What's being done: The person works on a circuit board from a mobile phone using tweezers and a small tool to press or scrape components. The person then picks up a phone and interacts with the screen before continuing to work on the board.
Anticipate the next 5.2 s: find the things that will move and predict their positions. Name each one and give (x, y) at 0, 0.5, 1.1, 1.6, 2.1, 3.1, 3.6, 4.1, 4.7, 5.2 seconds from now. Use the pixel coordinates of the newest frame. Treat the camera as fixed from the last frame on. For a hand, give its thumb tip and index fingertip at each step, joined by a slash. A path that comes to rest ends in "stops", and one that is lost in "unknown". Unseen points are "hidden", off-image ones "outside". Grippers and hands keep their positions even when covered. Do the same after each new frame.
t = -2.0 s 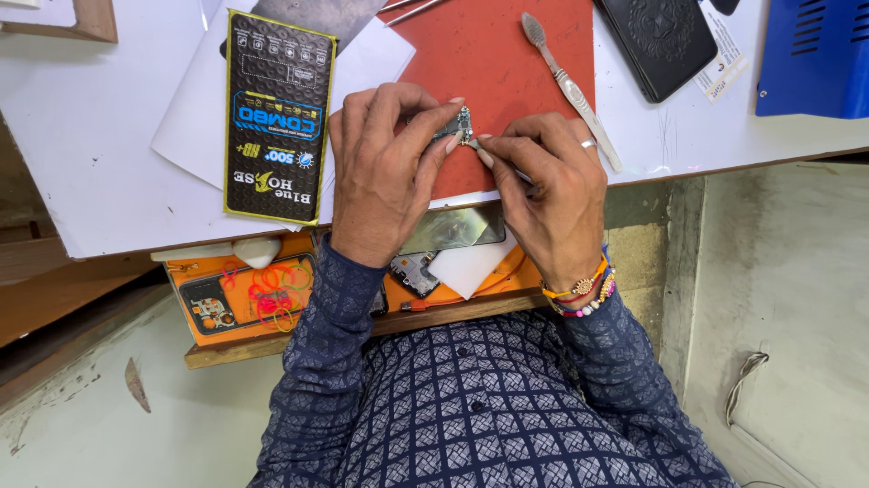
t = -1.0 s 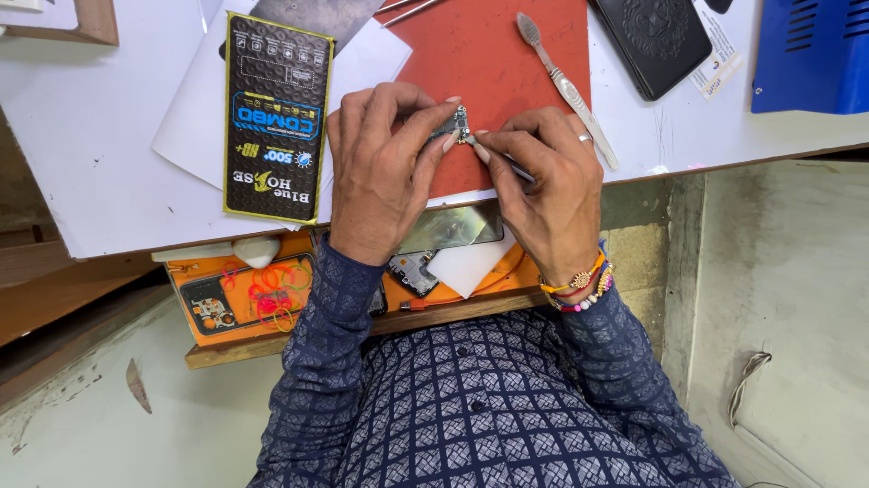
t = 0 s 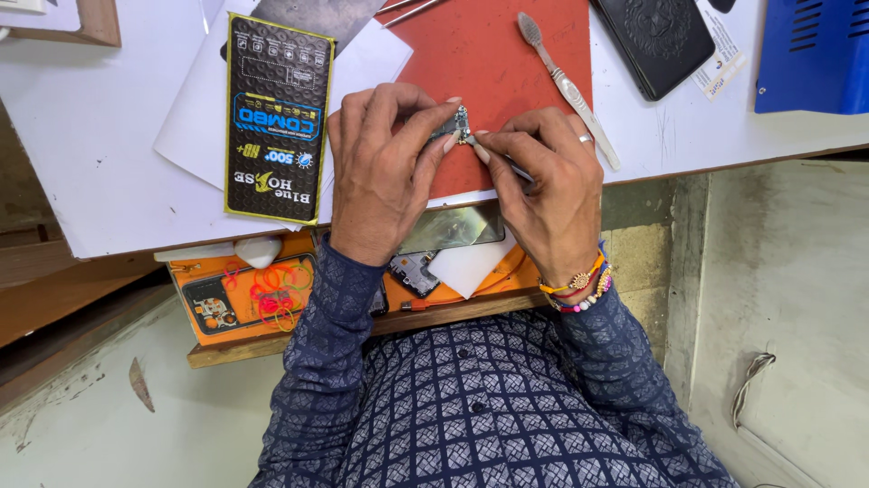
white-handled scraping tool: (527, 178) (527, 176) (530, 176) (533, 176) (531, 174) (542, 141) (540, 144) stops

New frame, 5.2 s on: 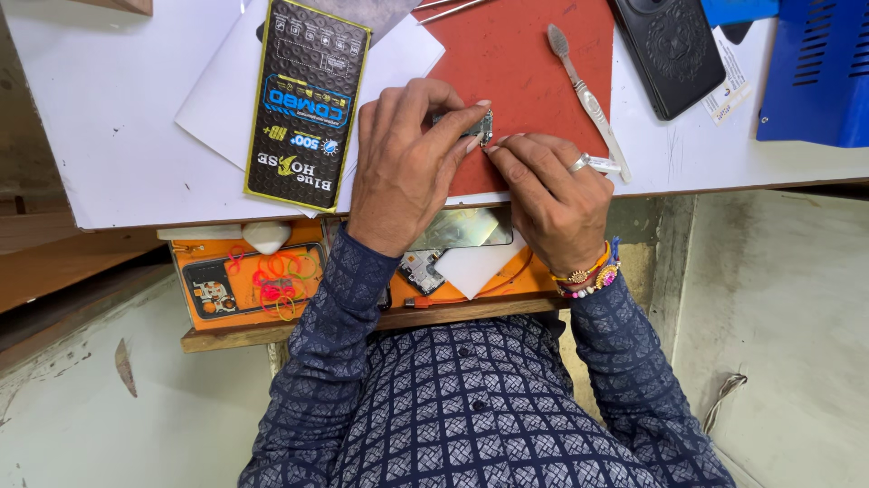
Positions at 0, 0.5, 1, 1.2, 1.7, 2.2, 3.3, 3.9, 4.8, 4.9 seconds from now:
white-handled scraping tool: (555, 156) (556, 160) (553, 161) (553, 163) (552, 165) (551, 165) (549, 166) (550, 166) (574, 181) (573, 182)
right hand: (514, 166)/(497, 148) (516, 166)/(499, 149) (512, 165)/(498, 149) (512, 165)/(498, 151) (514, 167)/(498, 151) (513, 165)/(499, 151) (515, 164)/(499, 150) (517, 165)/(497, 152) (558, 180)/(539, 155) (548, 175)/(533, 152)

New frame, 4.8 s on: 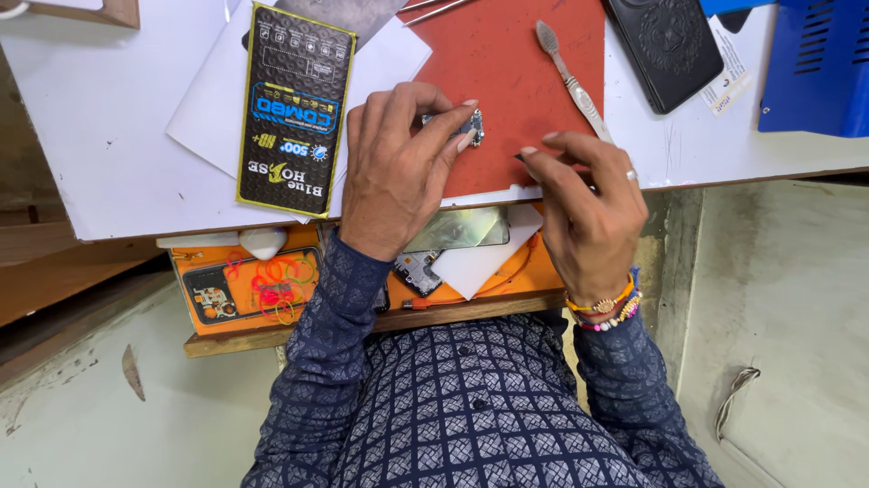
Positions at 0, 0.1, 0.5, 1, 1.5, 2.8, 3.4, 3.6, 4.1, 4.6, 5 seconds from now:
white-handled scraping tool: (568, 176) (567, 177) (582, 187) (557, 204) (608, 183) (593, 200) (588, 207) (565, 192) (549, 169) stops
right hand: (551, 176)/(531, 151) (541, 170)/(525, 148) (571, 202)/(543, 161) (561, 182)/(542, 160) (547, 168)/(540, 142) (539, 170)/(572, 120) (587, 219)/(607, 133) (571, 170)/(595, 126) (515, 158)/(511, 141) (510, 165)/(507, 145) (513, 171)/(501, 146)

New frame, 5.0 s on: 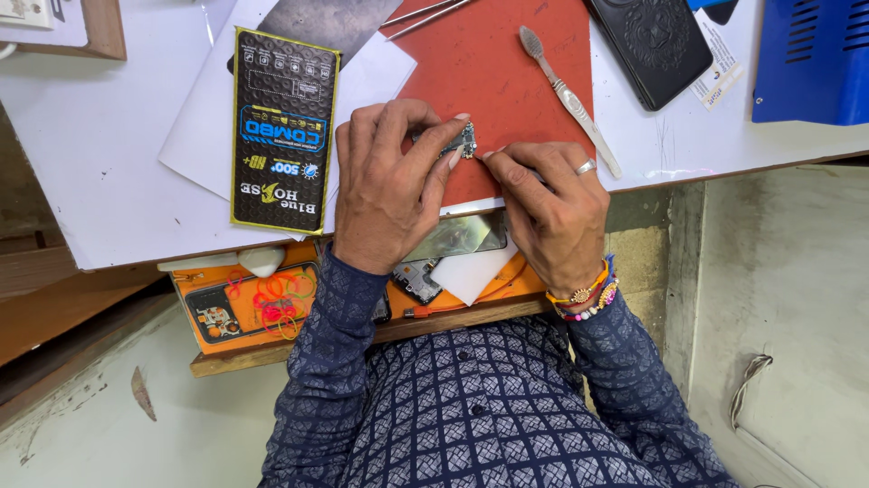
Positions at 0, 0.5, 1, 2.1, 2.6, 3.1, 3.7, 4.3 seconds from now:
white-handled scraping tool: (536, 176) (537, 176) (536, 176) hidden (477, 157) stops

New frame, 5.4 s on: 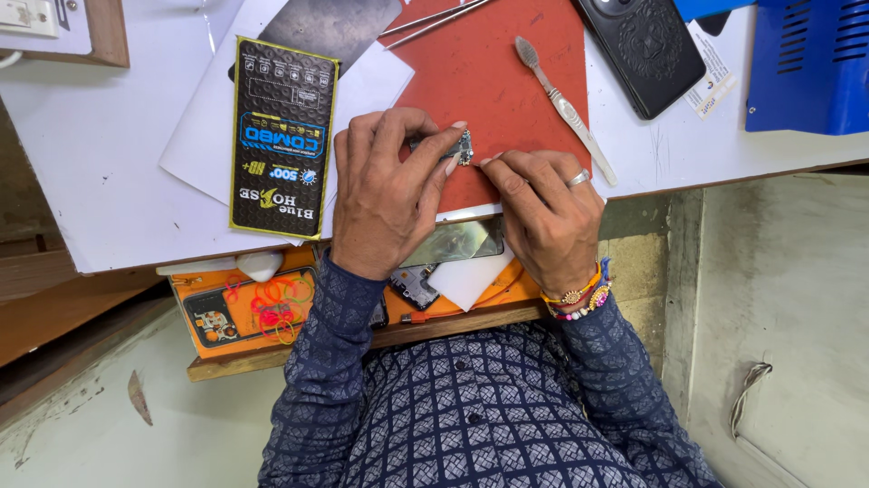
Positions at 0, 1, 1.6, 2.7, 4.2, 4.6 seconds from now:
white-handled scraping tool: hidden hidden hidden hidden (800, 30) (766, 45)
black smartphone: (642, 47) (642, 47) (642, 47) (642, 47) (716, 3) outside
right hand: (506, 181)/(490, 157) (503, 180)/(489, 157) (502, 184)/(488, 158) (508, 179)/(490, 157) outside (706, 46)/outside

